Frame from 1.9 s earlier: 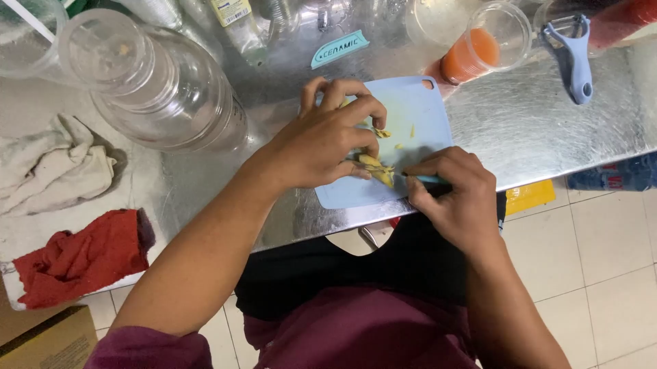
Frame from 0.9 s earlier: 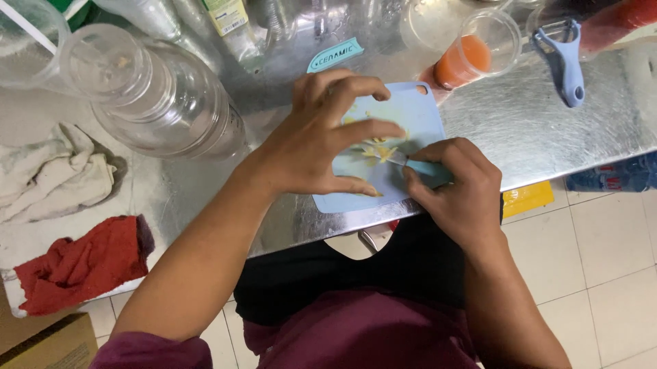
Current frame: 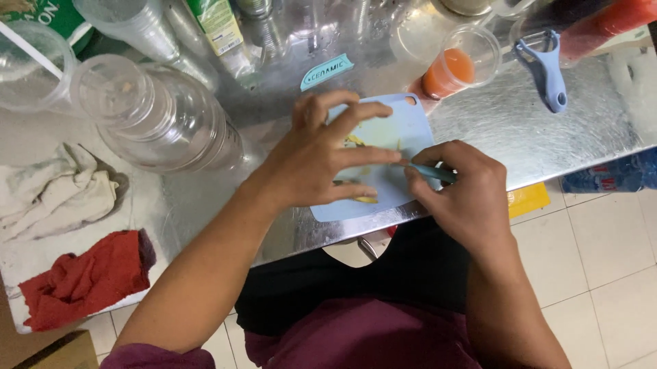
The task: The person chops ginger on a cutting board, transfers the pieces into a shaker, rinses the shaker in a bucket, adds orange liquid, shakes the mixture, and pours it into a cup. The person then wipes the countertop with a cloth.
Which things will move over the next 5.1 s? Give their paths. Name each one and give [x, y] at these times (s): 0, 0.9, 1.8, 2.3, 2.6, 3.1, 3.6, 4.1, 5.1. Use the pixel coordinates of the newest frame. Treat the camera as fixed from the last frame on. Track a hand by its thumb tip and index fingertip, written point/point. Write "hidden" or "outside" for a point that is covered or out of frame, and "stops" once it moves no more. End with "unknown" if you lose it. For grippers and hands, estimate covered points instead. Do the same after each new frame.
small knife with teal handle: [413, 167] [413, 155] [427, 153] [383, 144] [392, 127] [397, 127] [397, 144] [394, 173] [422, 165]
pile of chopped ginger bits: [355, 141] [355, 141] [355, 141] [354, 149] [361, 151] [361, 151] [361, 151] [362, 150] [367, 147]
left hand: [374, 196]/[398, 160] [365, 167]/[384, 145] [324, 136]/[328, 129] [322, 140]/[327, 137] [332, 139]/[335, 134] [334, 140]/[338, 138] [330, 139]/[333, 134] [328, 134]/[331, 133] [342, 145]/[350, 140]
right hand: [415, 169]/[417, 165] [423, 152]/[421, 147] [431, 159]/[432, 148] [401, 141]/[386, 140] [406, 125]/[396, 122] [414, 128]/[405, 125] [407, 145]/[402, 141] [399, 176]/[393, 166] [438, 168]/[429, 162]

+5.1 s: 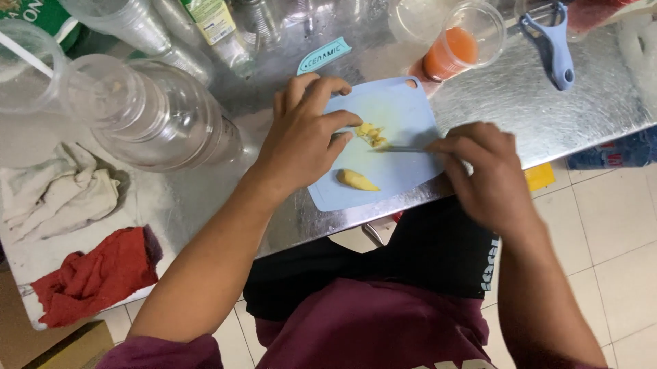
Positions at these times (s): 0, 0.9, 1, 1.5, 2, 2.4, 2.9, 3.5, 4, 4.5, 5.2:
small knife with teal handle: [426, 151] [399, 128] [395, 124] [438, 125] [424, 131] [410, 132] [413, 129] [532, 57] [487, 36] [471, 41] [427, 140]
pile of chopped ginger bits: [370, 134] [366, 131] [364, 127] [366, 125] [368, 126] [368, 127] [373, 120] [491, 30] hidden hidden hidden
left hand: [343, 133]/[352, 127] [355, 140]/[355, 125] [354, 138]/[357, 124] [355, 136]/[352, 119] [361, 137]/[357, 124] [363, 133]/[356, 123] [356, 117]/[361, 107] [356, 134]/[343, 131] [356, 142]/[355, 136] [354, 142]/[356, 126] [350, 137]/[350, 134]
right hand: [442, 153]/[433, 147] [420, 116]/[405, 118] [414, 110]/[401, 114] [453, 127]/[438, 118] [433, 128]/[420, 119] [406, 146]/[402, 123] [406, 137]/[405, 119] [521, 67]/[532, 45] [513, 35]/[508, 30] [500, 47]/[485, 39] [435, 146]/[427, 130]

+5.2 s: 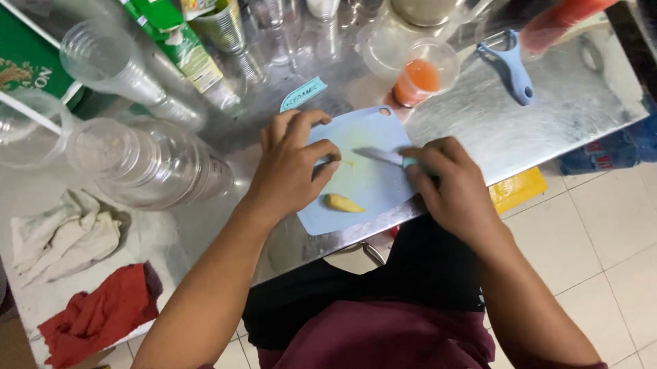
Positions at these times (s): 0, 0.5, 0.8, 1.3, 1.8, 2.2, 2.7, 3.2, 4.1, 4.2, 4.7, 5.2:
small knife with teal handle: [402, 161] [412, 165] [388, 161] [399, 162] [399, 154] [392, 158] [382, 160] [477, 89] [482, 49] [503, 44] [410, 164] [408, 174]
tapered chunk of peeled ginger: [343, 203] [343, 203] [343, 203] [343, 203] [343, 203] [343, 203] [343, 203] [343, 203] [347, 191] [346, 180] [336, 163] [337, 174]
left hand: [332, 164]/[331, 161] [334, 166]/[335, 162] [335, 166]/[337, 162] [333, 166]/[339, 154] [327, 171]/[326, 164] [327, 171]/[327, 163] [327, 170]/[330, 153] [330, 173]/[329, 144] [332, 197]/[333, 184] [331, 187]/[329, 173] [321, 169]/[323, 154] [336, 191]/[328, 159]
right hand: [410, 166]/[401, 152] [418, 168]/[410, 153] [396, 162]/[386, 150] [403, 163]/[396, 152] [404, 158]/[399, 144] [397, 160]/[390, 146] [389, 163]/[383, 149] [486, 100]/[486, 78] [487, 35]/[484, 34] [531, 24]/[517, 35] [420, 170]/[414, 160] [415, 180]/[408, 167]

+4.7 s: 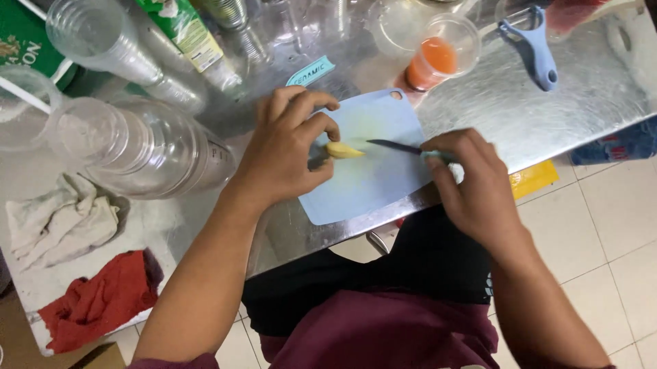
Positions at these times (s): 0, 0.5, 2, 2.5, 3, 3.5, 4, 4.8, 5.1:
small knife with teal handle: [422, 153] [419, 164] [375, 170] [374, 154] [399, 158] [377, 175] [368, 189] [367, 180] [360, 168]
tapered chunk of peeled ginger: [343, 151] [344, 162] [340, 163] [339, 166] [338, 163] [343, 158] stops
left hand: [327, 156]/[330, 141] [343, 180]/[335, 146] [346, 182]/[338, 151] [347, 182]/[337, 150] [344, 180]/[327, 157] [345, 168]/[331, 161] [344, 166]/[341, 156] stops
right hand: [433, 160]/[426, 149] [426, 170]/[419, 156] [378, 170]/[383, 172] [379, 156]/[381, 156] [408, 161]/[404, 156] [389, 193]/[378, 171] [375, 207]/[372, 191] [373, 197]/[368, 185] [370, 187]/[365, 180]

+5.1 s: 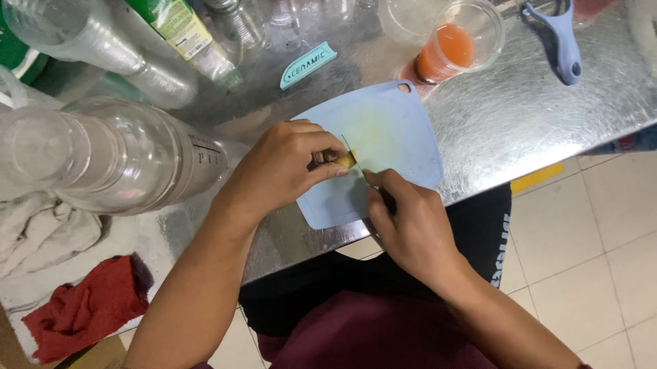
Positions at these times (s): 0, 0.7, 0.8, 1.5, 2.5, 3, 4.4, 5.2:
small knife with teal handle: [363, 172] [394, 192] [383, 191] [491, 116] [551, 39] [516, 43] [416, 156] [421, 159]
clear plastic cup of orange juice: [458, 45] [458, 45] [458, 45] [458, 45] [458, 45] [458, 45] [458, 45] [473, 43]
left hand: [343, 171]/[344, 159] [340, 176]/[341, 162] [340, 174]/[343, 160] [348, 167]/[341, 146] [342, 193]/[347, 151] [341, 189]/[347, 149] [338, 172]/[352, 120] [345, 176]/[354, 128]
right hand: [374, 194]/[368, 185] [404, 204]/[396, 184] [393, 205]/[384, 185] [484, 132]/[512, 100] [564, 54]/[550, 25] [537, 48]/[522, 47] [429, 163]/[430, 149] [447, 67]/outside

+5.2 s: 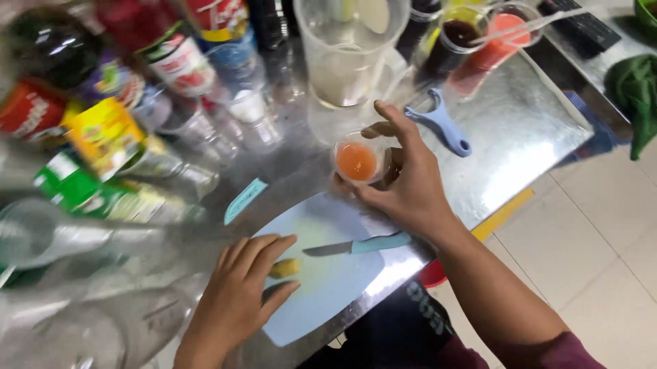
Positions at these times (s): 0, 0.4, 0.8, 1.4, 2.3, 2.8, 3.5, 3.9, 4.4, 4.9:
clear plastic cup of orange juice: [359, 160] [387, 155] [398, 173] [372, 178] [335, 187] [306, 168] [306, 182] stops
clear plastic cocktail shaker: [97, 333] [97, 333] [97, 333] [97, 333] [97, 333] [97, 333] [141, 309] outside outside [334, 363]
left hand: [296, 283]/[294, 238] [293, 280]/[293, 238] [294, 278]/[294, 237] [301, 334]/[259, 280] [266, 332]/[239, 310] outside [219, 300]/[126, 301] outside/[224, 364] outside/[202, 357] outside/[294, 327]
right hand: [344, 184]/[377, 103] [372, 175]/[403, 103] [380, 193]/[413, 121] [357, 210]/[384, 131] [327, 217]/[341, 134] [313, 201]/[312, 109] outside/[51, 319] outside [300, 272]/[291, 241] outside/[314, 307]

